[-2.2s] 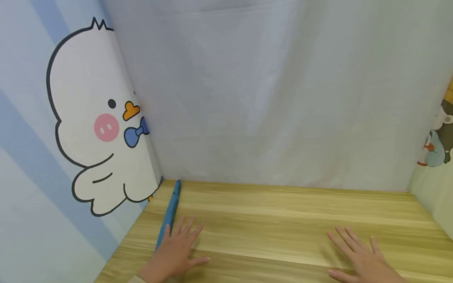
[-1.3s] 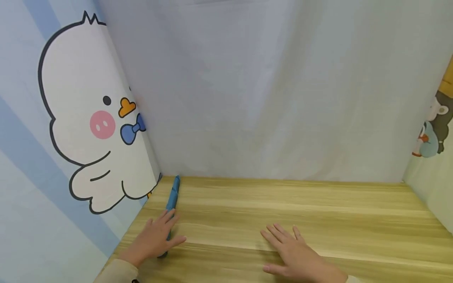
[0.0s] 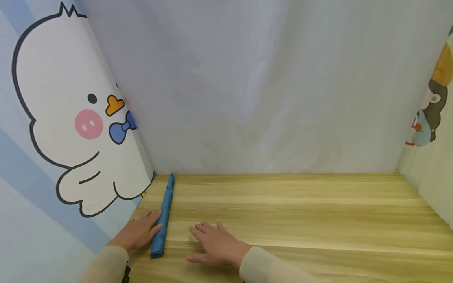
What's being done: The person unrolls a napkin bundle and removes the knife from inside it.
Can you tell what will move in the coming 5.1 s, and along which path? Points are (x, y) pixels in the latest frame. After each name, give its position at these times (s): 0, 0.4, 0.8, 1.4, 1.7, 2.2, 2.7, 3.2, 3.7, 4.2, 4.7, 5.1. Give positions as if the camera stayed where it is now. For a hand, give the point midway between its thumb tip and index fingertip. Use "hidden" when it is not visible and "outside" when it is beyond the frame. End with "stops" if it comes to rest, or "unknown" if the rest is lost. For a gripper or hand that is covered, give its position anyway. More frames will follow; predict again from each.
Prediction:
blue satin napkin bundle: (164, 215) (168, 217) (172, 221) (179, 220) (182, 218) (179, 220) (183, 221) (194, 219) (201, 220) (211, 220) (220, 221) (228, 223)
left hand: (165, 214) (168, 215) (174, 219) (177, 221) (177, 221) (177, 222) (180, 224) (189, 225) (198, 225) (210, 225) unknown

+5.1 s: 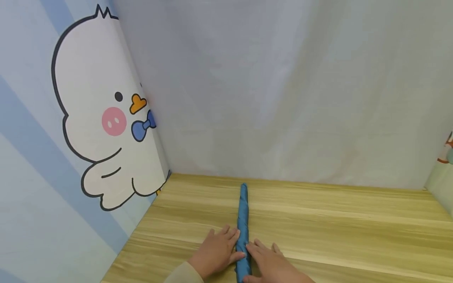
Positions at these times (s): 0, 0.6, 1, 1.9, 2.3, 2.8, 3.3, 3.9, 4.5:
blue satin napkin bundle: (243, 233) (256, 235) (257, 235) (257, 235) (257, 235) (258, 237) (268, 240) (278, 242) (286, 241)
left hand: (240, 237) (252, 239) (253, 242) (258, 263) (258, 264) (260, 268) (270, 272) (281, 274) (287, 274)
right hand: (240, 255) (253, 256) (257, 247) (247, 209) (247, 210) (249, 212) (258, 215) (268, 217) (275, 215)

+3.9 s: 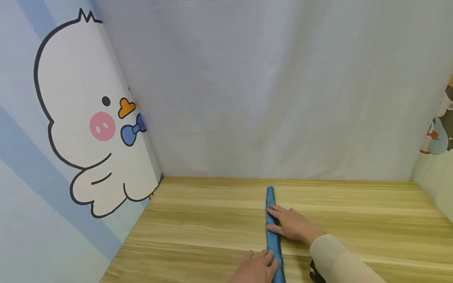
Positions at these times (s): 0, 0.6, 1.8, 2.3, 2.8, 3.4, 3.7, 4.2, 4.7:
left hand: (277, 268) (283, 268) (273, 244) (281, 246) unknown
right hand: (262, 213) (269, 211) (284, 236) (282, 252) stops

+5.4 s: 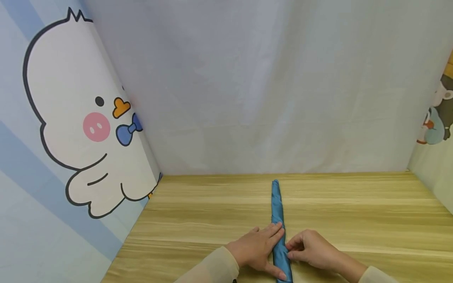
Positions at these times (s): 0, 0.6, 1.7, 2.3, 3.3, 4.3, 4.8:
right hand: (279, 247) (280, 248) (283, 248) (283, 251) (289, 251) (299, 257) (290, 256)

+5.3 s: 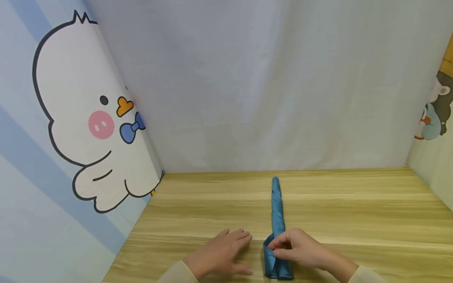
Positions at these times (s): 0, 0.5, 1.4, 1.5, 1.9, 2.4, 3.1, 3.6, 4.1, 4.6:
blue satin napkin bundle: (278, 230) (278, 227) (277, 229) (277, 231) (278, 232) (277, 232) (266, 231) stops
left hand: (249, 246) (244, 249) (246, 256) (250, 258) (259, 270) (257, 270) (248, 267) stops
right hand: (264, 244) (249, 249) (259, 237) (264, 234) (270, 236) (269, 237) (259, 237) (258, 237) (248, 241) (253, 241)

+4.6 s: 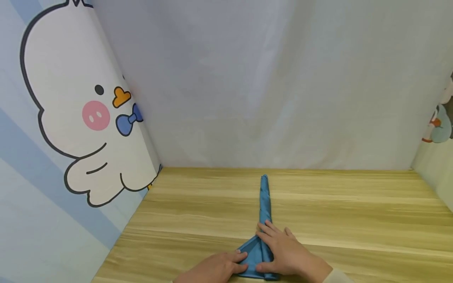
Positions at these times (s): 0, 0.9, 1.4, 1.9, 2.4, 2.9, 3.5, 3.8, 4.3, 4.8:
blue satin napkin bundle: (265, 233) (267, 233) (267, 234) (266, 235) (268, 235) (270, 236) (272, 236) (275, 239) stops
left hand: (243, 269) (248, 257) (252, 243) (252, 243) unknown
right hand: (251, 242) (254, 241) (253, 233) (253, 233) (257, 231) (260, 230) (265, 229) (271, 231) stops

